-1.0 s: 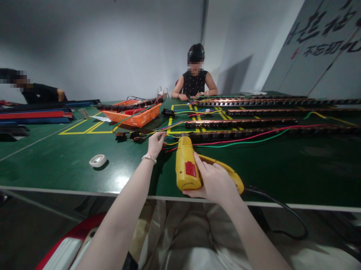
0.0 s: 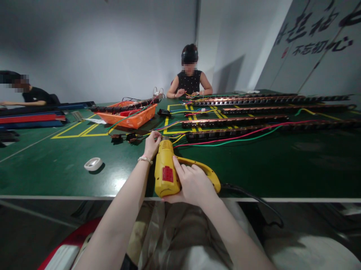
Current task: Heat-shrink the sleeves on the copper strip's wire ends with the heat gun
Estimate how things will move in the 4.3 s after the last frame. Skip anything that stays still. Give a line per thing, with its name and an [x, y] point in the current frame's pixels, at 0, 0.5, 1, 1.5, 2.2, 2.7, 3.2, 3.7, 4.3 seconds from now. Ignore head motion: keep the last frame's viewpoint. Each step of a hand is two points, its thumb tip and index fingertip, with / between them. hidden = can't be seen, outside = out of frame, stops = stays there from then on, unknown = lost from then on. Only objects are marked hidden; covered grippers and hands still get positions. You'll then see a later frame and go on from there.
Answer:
yellow heat gun: [167, 170] [181, 167] [187, 165] [174, 167] [170, 170] [185, 166] [181, 165] [166, 170] [175, 169]
right hand: [163, 196]/[174, 158] [180, 195]/[184, 154] [187, 190]/[192, 152] [172, 190]/[180, 155] [168, 194]/[176, 158] [185, 190]/[189, 151] [178, 191]/[187, 153] [162, 194]/[172, 157] [175, 194]/[180, 154]

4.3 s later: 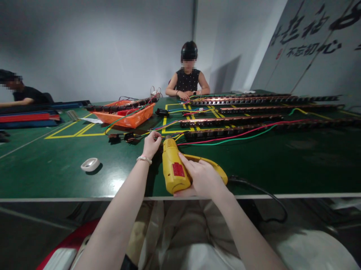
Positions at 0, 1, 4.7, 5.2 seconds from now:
yellow heat gun: [175, 168] [185, 165] hidden hidden
copper strip with long red and green wires: [261, 130] [265, 130] [225, 120] [224, 118]
left hand: [161, 138]/[161, 137] [159, 138]/[160, 138] [157, 136]/[161, 130] [169, 138]/[170, 136]
right hand: [175, 193]/[180, 153] [181, 191]/[189, 152] unknown

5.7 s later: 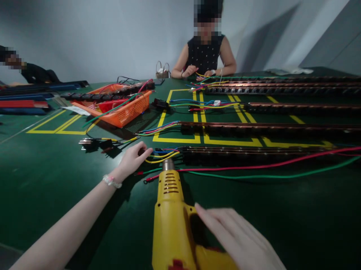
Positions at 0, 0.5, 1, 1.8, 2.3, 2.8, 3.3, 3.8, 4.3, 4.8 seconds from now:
yellow heat gun: [174, 229] [172, 236] [143, 206] [175, 216] [158, 219] [134, 221] [153, 217] [173, 211] [144, 208] [137, 214]
copper strip with long red and green wires: [276, 156] [338, 188] [309, 186] [332, 193] [337, 194] [352, 197] [358, 194] outside outside outside
left hand: [152, 150]/[146, 154] [151, 144]/[143, 151] [145, 141]/[146, 147] [145, 141]/[148, 147] [146, 141]/[149, 147] [144, 142]/[143, 151] [144, 142]/[147, 151] [144, 142]/[148, 153] [145, 143]/[145, 154] [145, 145]/[143, 153]
right hand: [202, 244]/[195, 202] [163, 197]/[177, 169] [137, 175]/[152, 152] [171, 184]/[179, 160] [154, 186]/[165, 161] [133, 191]/[144, 164] [152, 187]/[160, 162] [180, 183]/[186, 189] [157, 180]/[165, 186] [156, 199]/[158, 197]

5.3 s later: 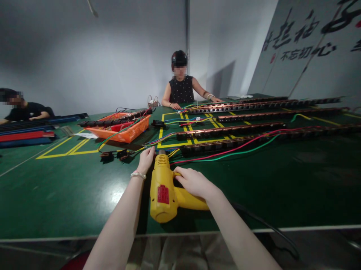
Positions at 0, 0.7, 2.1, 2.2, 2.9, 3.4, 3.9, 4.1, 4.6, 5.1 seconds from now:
yellow heat gun: [164, 190] [181, 187] [173, 189] [178, 188] [168, 190] [156, 195] [156, 195] [157, 194] [181, 190] [176, 191]
copper strip with long red and green wires: [257, 141] [252, 141] [252, 142] [254, 143] [257, 143] [254, 143] stops
right hand: [176, 176]/[173, 177] [191, 173]/[195, 180] [186, 174]/[190, 181] [190, 174]/[193, 180] [182, 176]/[187, 183] [172, 180]/[177, 185] [172, 180]/[178, 186] [173, 181]/[178, 187] [194, 178]/[197, 185] [189, 178]/[193, 184]

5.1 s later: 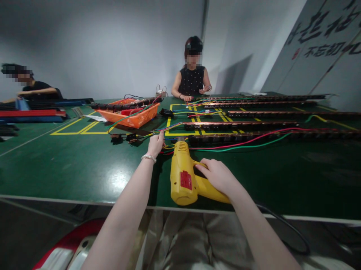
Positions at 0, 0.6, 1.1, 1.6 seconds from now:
yellow heat gun: [184, 175] [166, 176] [179, 175] [188, 192]
left hand: [163, 131]/[164, 143] [162, 130]/[161, 142] [163, 132]/[163, 144] [173, 133]/[174, 133]
right hand: [197, 164]/[201, 170] [182, 164]/[186, 170] [194, 163]/[196, 169] [197, 175]/[202, 180]

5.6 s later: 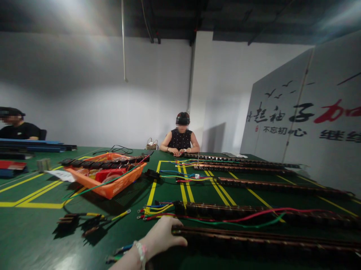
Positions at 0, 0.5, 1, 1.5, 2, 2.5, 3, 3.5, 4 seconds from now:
copper strip with short multicolored wires: [268, 246] [275, 254] outside outside outside outside outside outside outside
left hand: [187, 241]/[185, 231] [146, 247]/[150, 238] [140, 245]/[140, 240] [138, 249]/[132, 249] [138, 244]/[134, 245] [149, 247]/[145, 249] [138, 239]/[123, 256] [137, 231]/[123, 247] [138, 229]/[129, 242]

